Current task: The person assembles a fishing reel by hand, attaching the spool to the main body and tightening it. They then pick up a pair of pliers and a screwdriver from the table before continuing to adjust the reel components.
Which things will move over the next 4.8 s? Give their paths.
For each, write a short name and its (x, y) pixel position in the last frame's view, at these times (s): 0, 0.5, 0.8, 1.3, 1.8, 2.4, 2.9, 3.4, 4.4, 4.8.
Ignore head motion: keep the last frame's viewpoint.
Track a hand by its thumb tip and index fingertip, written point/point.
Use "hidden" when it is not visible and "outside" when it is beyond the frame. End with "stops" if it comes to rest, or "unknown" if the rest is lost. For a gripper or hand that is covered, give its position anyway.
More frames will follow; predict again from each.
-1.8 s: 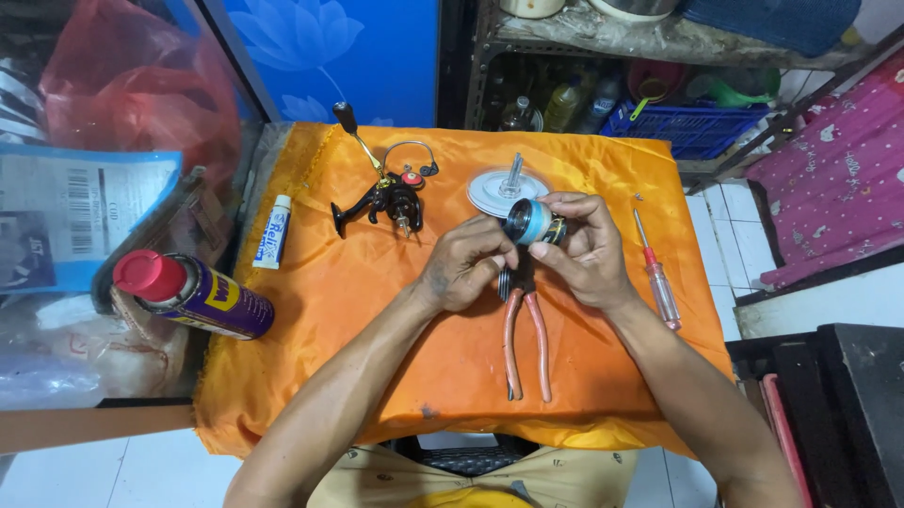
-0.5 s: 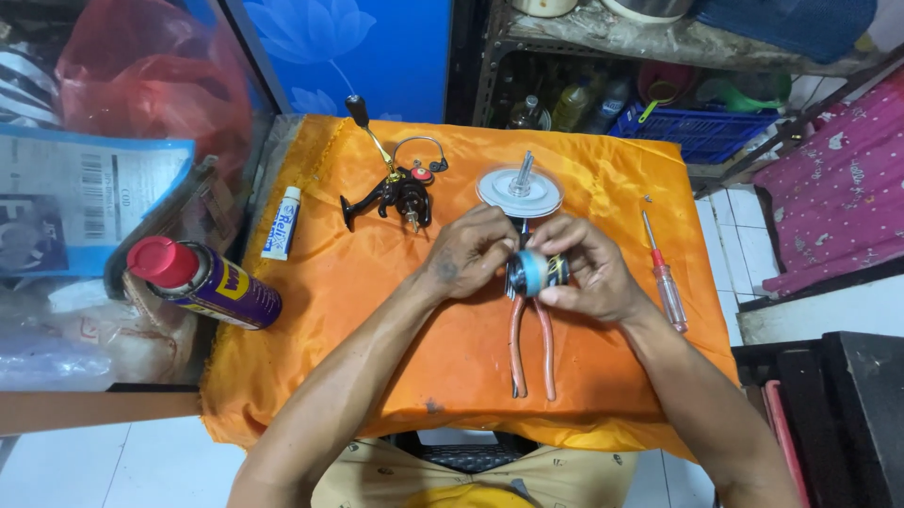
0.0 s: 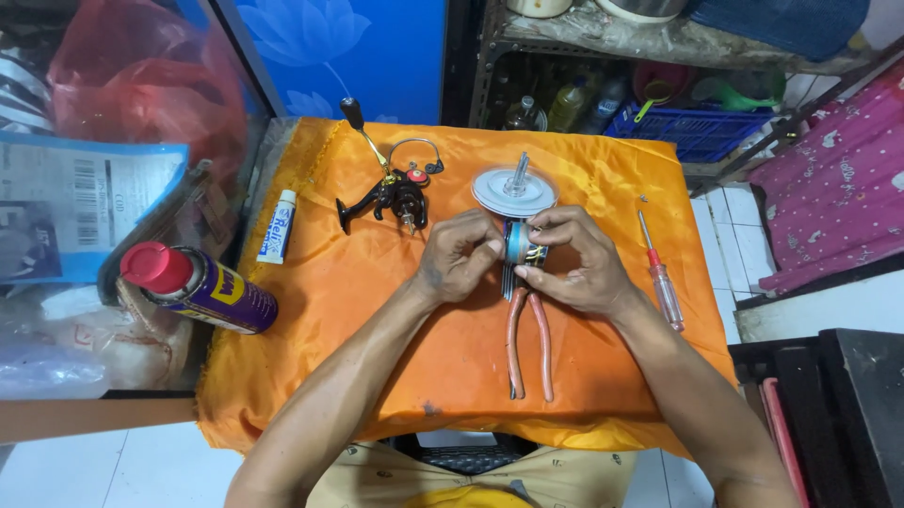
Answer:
black reel spool with blue line: (524, 244) (536, 244) (519, 282) (525, 241) (536, 258) (528, 238) (530, 275) (528, 229) (538, 265) (539, 230)
left hand: (499, 240)/(498, 259) (516, 252)/(504, 264) (492, 240)/(485, 255) (509, 256)/(503, 269) (513, 257)/(499, 268) (511, 251)/(500, 267) (509, 246)/(509, 256) (508, 249)/(502, 260) (504, 253)/(499, 274) (502, 257)/(496, 271)
right hand: (520, 270)/(532, 237) (535, 273)/(561, 237) (520, 307)/(523, 269) (521, 268)/(532, 241) (539, 284)/(556, 239) (522, 261)/(537, 231) (532, 301)/(541, 258) (523, 256)/(543, 225) (549, 284)/(557, 237) (530, 249)/(552, 218)

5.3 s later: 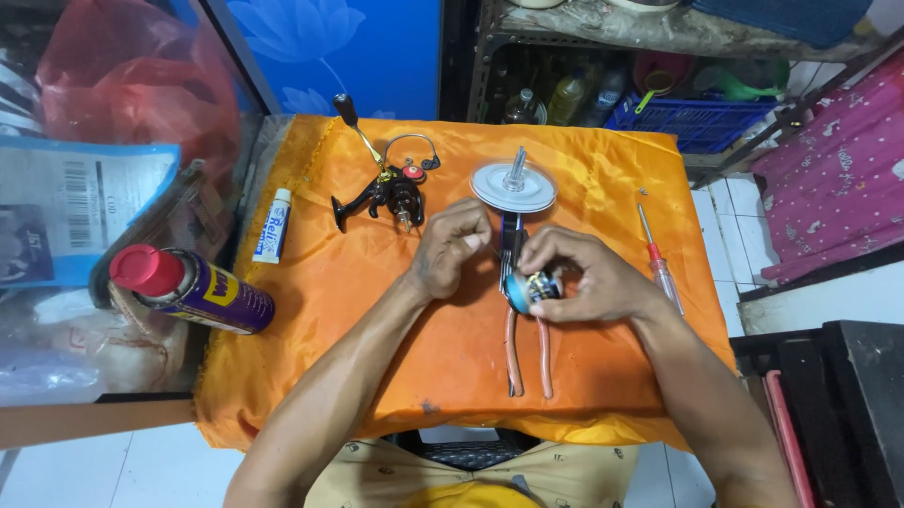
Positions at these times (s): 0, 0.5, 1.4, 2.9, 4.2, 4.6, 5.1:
black reel spool with blue line: (530, 289) (542, 231) (528, 274) (537, 221) (549, 241) (542, 227) (538, 253)
left hand: (476, 235)/(475, 250) (511, 267)/(505, 274) (495, 251)/(493, 270) (504, 260)/(522, 265) (509, 271)/(524, 284) (503, 269)/(506, 284) (504, 263)/(512, 275)
right hand: (530, 313)/(526, 271) (546, 252)/(568, 213) (537, 293)/(539, 246) (543, 238)/(559, 205) (562, 257)/(571, 219) (533, 247)/(552, 215) (555, 264)/(556, 225)

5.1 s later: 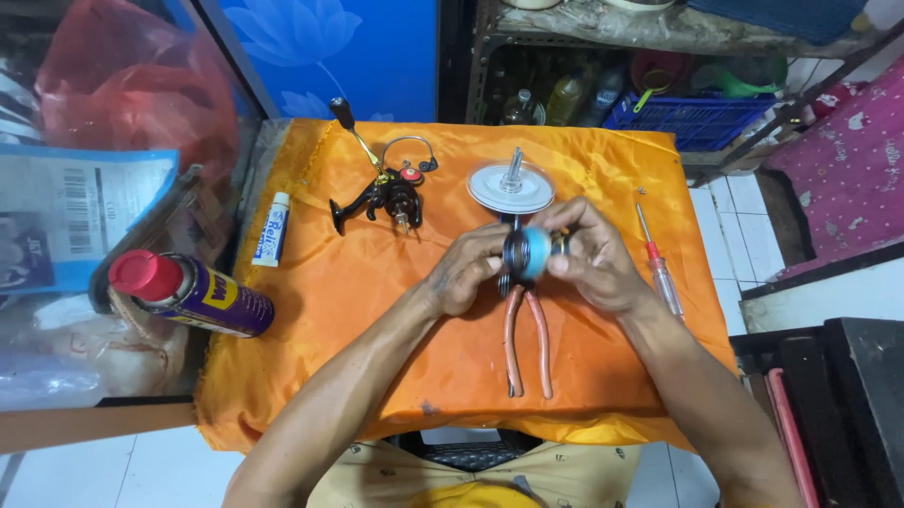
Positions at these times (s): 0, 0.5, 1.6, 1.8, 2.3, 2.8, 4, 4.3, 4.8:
black reel spool with blue line: (534, 253) (524, 231) (546, 217) (535, 283) (540, 259) (545, 215) (541, 290) (529, 232) (540, 293)
left hand: (500, 262)/(509, 275) (491, 259)/(512, 263) (506, 264)/(528, 267) (494, 251)/(498, 269) (500, 258)/(498, 276) (516, 284)/(515, 289) (490, 255)/(496, 272) (492, 262)/(492, 279) (496, 249)/(497, 260)
right hand: (551, 263)/(552, 224) (518, 255)/(534, 220) (554, 235)/(575, 204) (545, 298)/(537, 259) (557, 272)/(560, 229) (538, 239)/(558, 207) (551, 308)/(545, 267) (524, 252)/(538, 221) (552, 305)/(539, 266)

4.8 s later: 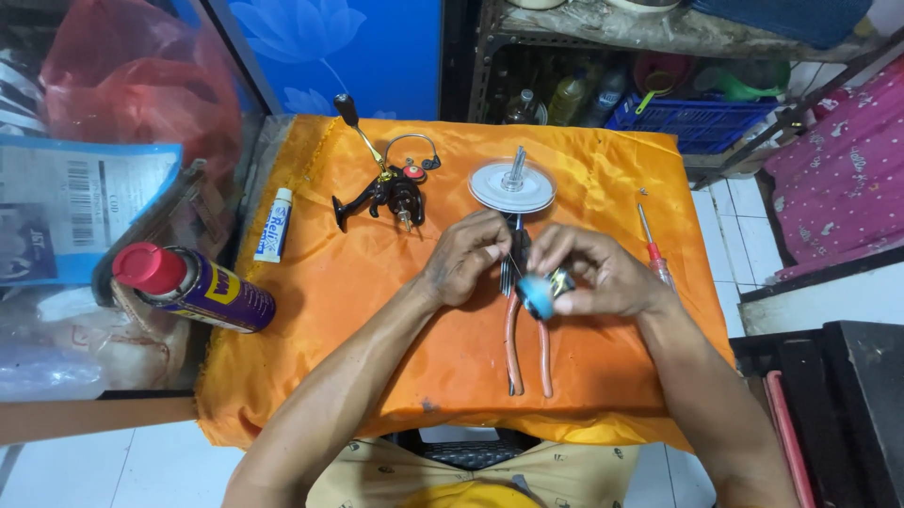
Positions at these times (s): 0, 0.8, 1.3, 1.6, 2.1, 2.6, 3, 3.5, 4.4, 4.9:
black reel spool with blue line: (542, 292) (542, 306) (572, 202) (554, 256) (549, 211) (546, 224) (530, 275) (545, 217) (539, 221) (539, 282)
left hand: (500, 248)/(500, 259) (498, 253)/(488, 268) (516, 246)/(506, 273) (524, 246)/(518, 270) (516, 242)/(512, 266) (522, 238)/(515, 259) (501, 224)/(502, 247) (526, 243)/(522, 263) (520, 243)/(518, 262) (506, 243)/(496, 259)
right hand: (555, 304)/(542, 265) (545, 326)/(536, 290) (580, 212)/(604, 190) (576, 263)/(565, 228) (557, 224)/(576, 198) (560, 238)/(563, 206) (534, 299)/(530, 251) (541, 240)/(575, 208) (531, 246)/(558, 214) (546, 303)/(541, 258)

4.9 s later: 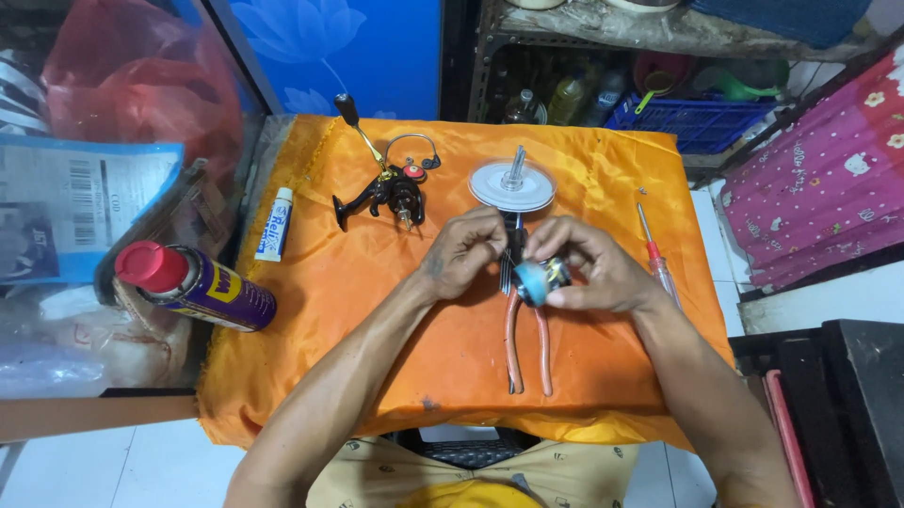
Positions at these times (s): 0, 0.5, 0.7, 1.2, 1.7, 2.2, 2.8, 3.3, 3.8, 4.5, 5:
black reel spool with blue line: (538, 279) (542, 218) (551, 237) (535, 259) (538, 230) (555, 192) (571, 192) (573, 192) (572, 199) (625, 187) (698, 173)
left hand: (505, 241)/(496, 257) (531, 254)/(522, 271) (529, 254)/(516, 267) (512, 250)/(503, 259) (525, 258)/(520, 252) (528, 250)/(533, 215) (513, 224)/(512, 179) (493, 200)/(494, 184) (482, 200)/(498, 186) (485, 199)/(499, 190) (484, 200)/(490, 192)
right hand: (546, 300)/(541, 256) (536, 241)/(565, 209) (557, 258)/(578, 214) (530, 287)/(535, 252) (529, 257)/(539, 235) (546, 211)/(559, 174) (554, 212)/(584, 167) (558, 208)/(589, 155) (574, 210)/(576, 173) (604, 177)/(630, 163) (702, 154)/(722, 144)

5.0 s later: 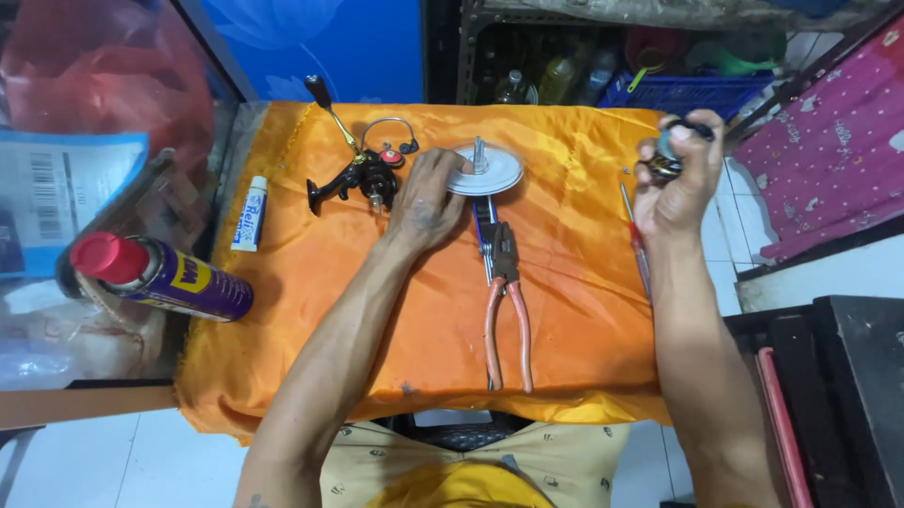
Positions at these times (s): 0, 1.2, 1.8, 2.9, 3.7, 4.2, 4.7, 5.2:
black reel spool with blue line: (674, 150) (526, 270) (489, 360) (484, 348) (508, 326) (494, 299) (484, 305) (467, 296)
white plastic line spool on a spindle: (482, 169) (468, 182) stops
left hand: (459, 184)/(464, 175) (489, 298)/(493, 236) (434, 279)/(441, 295) (449, 287)/(455, 302) (463, 337)/(466, 346) (464, 329)/(463, 335) (460, 324)/(459, 340) (448, 318)/(455, 329)
right hand: (677, 129)/(697, 119) (509, 241)/(497, 226) (486, 395)/(475, 317) (475, 385)/(499, 317) (485, 347)/(532, 320) (525, 287)/(504, 274) (519, 275)/(488, 274) (489, 297)/(477, 271)

